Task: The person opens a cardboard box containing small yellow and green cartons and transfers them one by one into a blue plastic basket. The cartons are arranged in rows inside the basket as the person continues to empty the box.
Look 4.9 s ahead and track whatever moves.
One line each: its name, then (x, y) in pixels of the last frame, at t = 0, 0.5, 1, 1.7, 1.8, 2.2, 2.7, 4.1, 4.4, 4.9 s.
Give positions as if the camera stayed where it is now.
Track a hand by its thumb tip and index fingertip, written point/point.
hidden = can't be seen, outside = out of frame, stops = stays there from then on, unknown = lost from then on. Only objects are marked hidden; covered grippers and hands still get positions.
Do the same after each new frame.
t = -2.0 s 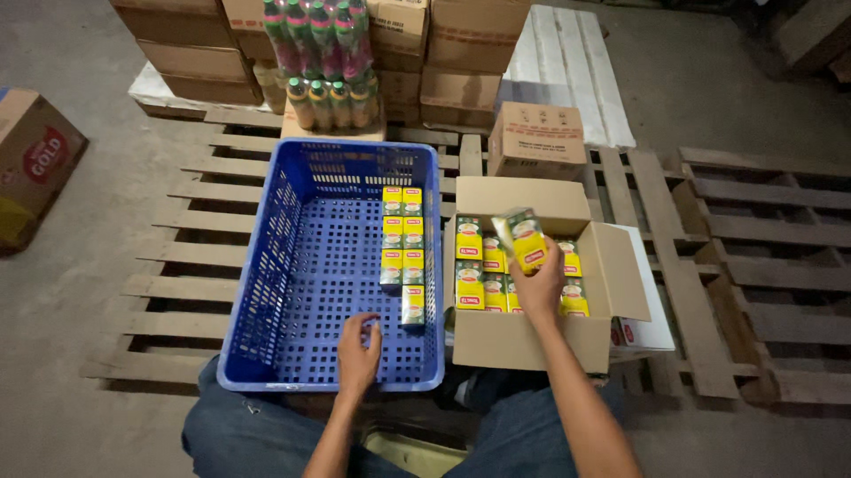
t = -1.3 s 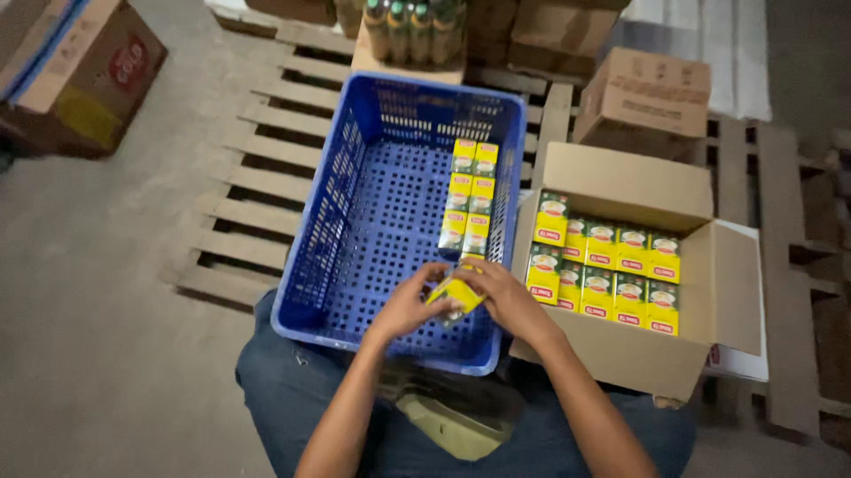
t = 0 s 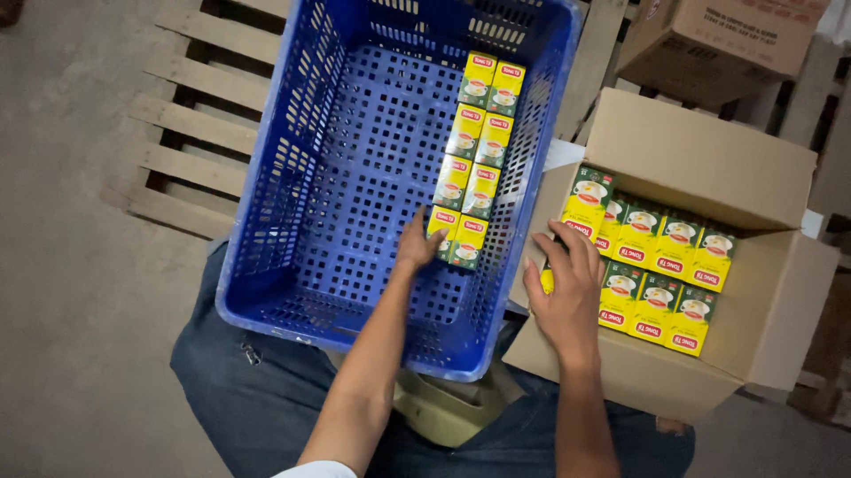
yellow and green tea carton: (588, 200) (588, 200) (588, 200) (588, 200) (594, 197) (599, 195) (621, 208) (446, 278) (435, 271) (441, 276)
left hand: (445, 228)/(425, 206) (448, 229)/(430, 201) (455, 221)/(433, 193) (429, 286)/(422, 253) (412, 291)/(411, 267) (403, 301)/(418, 275) (400, 298)/(417, 279) (435, 277)/(403, 254) (428, 268)/(410, 271) (433, 270)/(427, 264)
right hand: (529, 262)/(533, 240) (530, 262)/(532, 243) (567, 265)/(574, 243) (575, 206)/(632, 181) (579, 206)/(643, 179) (570, 208)/(650, 178) (631, 224)/(655, 211) (530, 296)/(531, 269) (548, 292)/(551, 270) (550, 280)/(550, 270)

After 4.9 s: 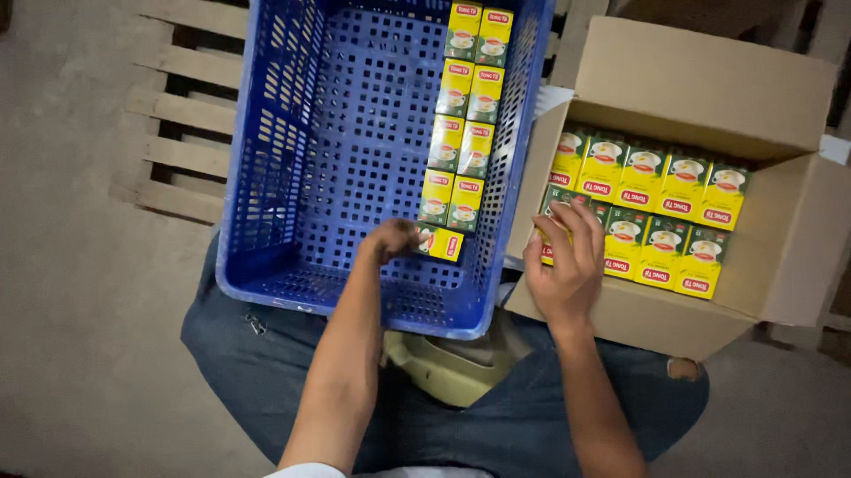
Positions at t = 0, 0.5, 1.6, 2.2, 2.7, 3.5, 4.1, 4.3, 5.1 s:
yellow and green tea carton: (439, 243) (448, 243) (456, 261) (457, 255) (455, 254) (456, 248) (455, 258) stops
yellow and green tea carton: (553, 223) (553, 223) (553, 223) (553, 223) (553, 223) (558, 218) (557, 211) (613, 192) (434, 266)
left hand: (430, 237)/(425, 233) (447, 251)/(432, 229) (460, 259)/(440, 261) (463, 270)/(459, 249) (458, 258)/(450, 254) (453, 242)/(423, 249) (424, 265)/(416, 251) (420, 261)/(416, 247) (425, 318)/(418, 217)
right hand: (539, 232)/(537, 221) (541, 231)/(539, 220) (540, 231)/(539, 219) (540, 231)/(539, 219) (566, 226)/(582, 211) (541, 221)/(612, 164) (546, 216)/(605, 177) (620, 195)/(628, 190) (465, 288)/(421, 273)

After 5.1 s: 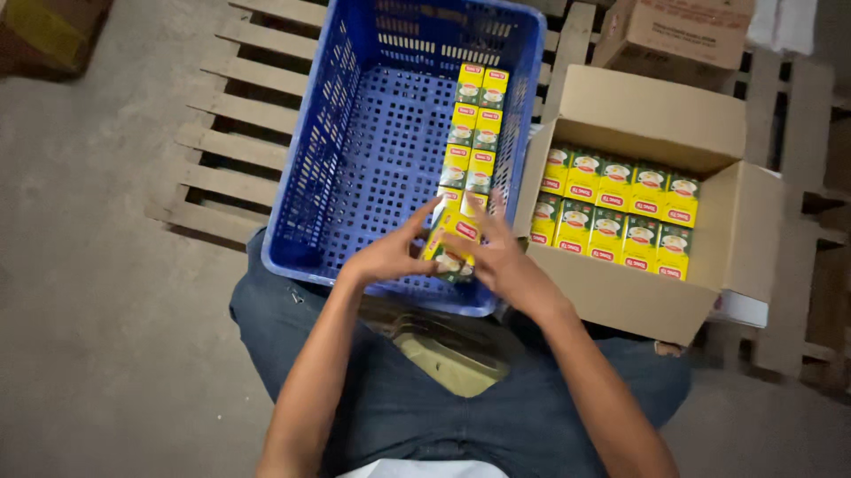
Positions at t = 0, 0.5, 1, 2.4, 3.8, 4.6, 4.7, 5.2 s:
yellow and green tea carton: (452, 243) (418, 258) (434, 267) (434, 262) (450, 246) stops
left hand: (446, 275)/(442, 199) (423, 271)/(416, 242) (431, 270)/(429, 250) (472, 241)/(449, 209) (478, 221)/(443, 178) (484, 268)/(485, 232) stops
right hand: (477, 263)/(444, 242) (567, 223)/(557, 207) (557, 223)/(554, 205) (555, 225)/(557, 211) (557, 223)/(555, 214) (669, 214)/(678, 224) (649, 213)/(683, 217) (657, 212)/(705, 186)

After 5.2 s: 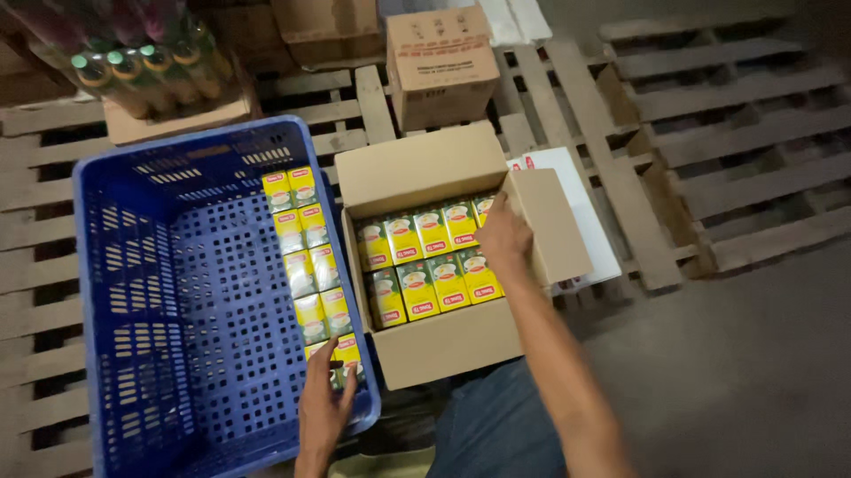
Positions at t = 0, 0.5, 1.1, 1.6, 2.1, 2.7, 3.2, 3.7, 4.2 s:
left hand: (352, 369)/(337, 337) (350, 366)/(333, 336) (349, 362)/(334, 332) (343, 363)/(330, 333) stops
right hand: (482, 232)/(505, 194) (473, 239)/(483, 192) (475, 227)/(484, 195) (484, 222)/(487, 200) (489, 217)/(483, 193) (482, 221)/(487, 196) (484, 225)/(492, 203) (481, 224)/(495, 205) (492, 227)/(507, 203)

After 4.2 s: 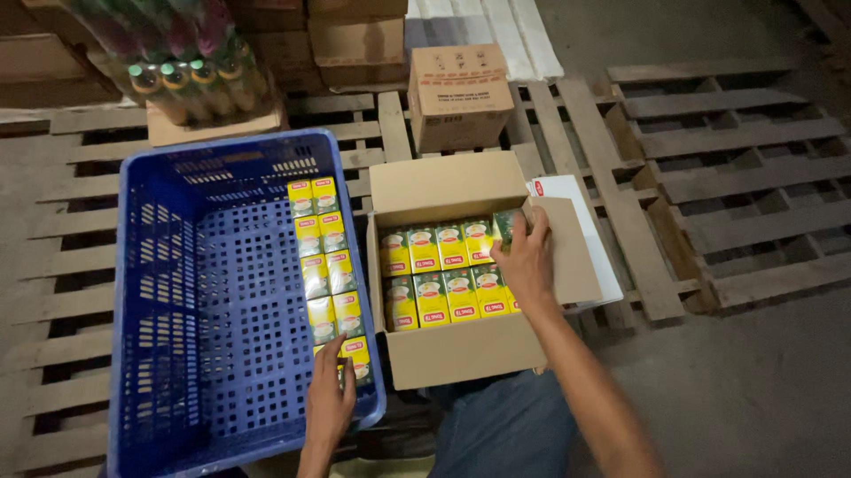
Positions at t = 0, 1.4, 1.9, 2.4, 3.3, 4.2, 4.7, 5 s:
yellow and green tea carton: (509, 230) (282, 347) (292, 213) (322, 190) (323, 181) stops
left hand: (349, 365)/(345, 335) (288, 336)/(264, 324) (289, 214)/(278, 211) (322, 189)/(311, 187) (313, 179)/(301, 180) (303, 199)/(292, 196) (313, 215)/(290, 199) (312, 209)/(288, 198)
right hand: (501, 241)/(517, 219) (353, 343)/(360, 328) (394, 313)/(391, 299) (399, 317)/(394, 313) (398, 318)/(396, 318) stops

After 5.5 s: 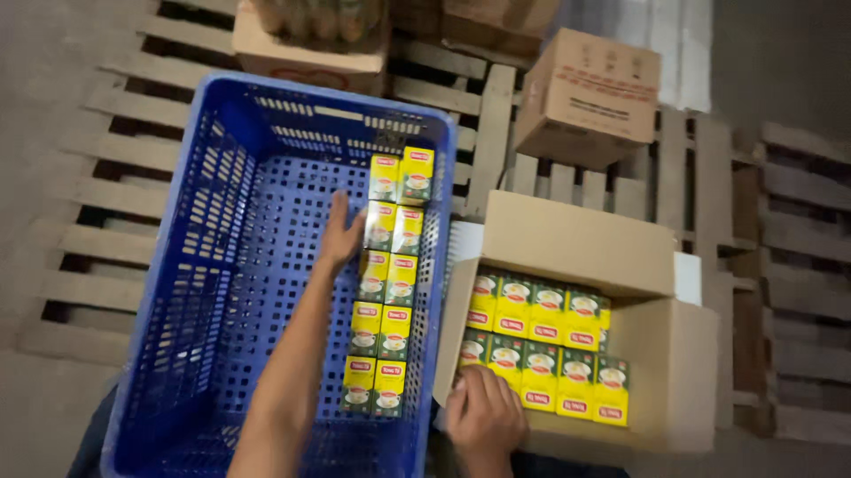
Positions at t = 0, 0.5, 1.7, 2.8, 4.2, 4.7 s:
yellow and green tea carton: hidden hidden (604, 378) (499, 396) (380, 180) (397, 174)
left hand: (364, 211)/(344, 192) (372, 372)/(369, 326) (392, 476)/(391, 454) outside/(397, 459) (369, 176)/(362, 161) (386, 166)/(381, 157)
right hand: (463, 381)/(462, 375) (459, 376)/(460, 353) (573, 396)/(598, 350) (516, 426)/(528, 381) (487, 396)/(490, 389) (485, 406)/(484, 397)

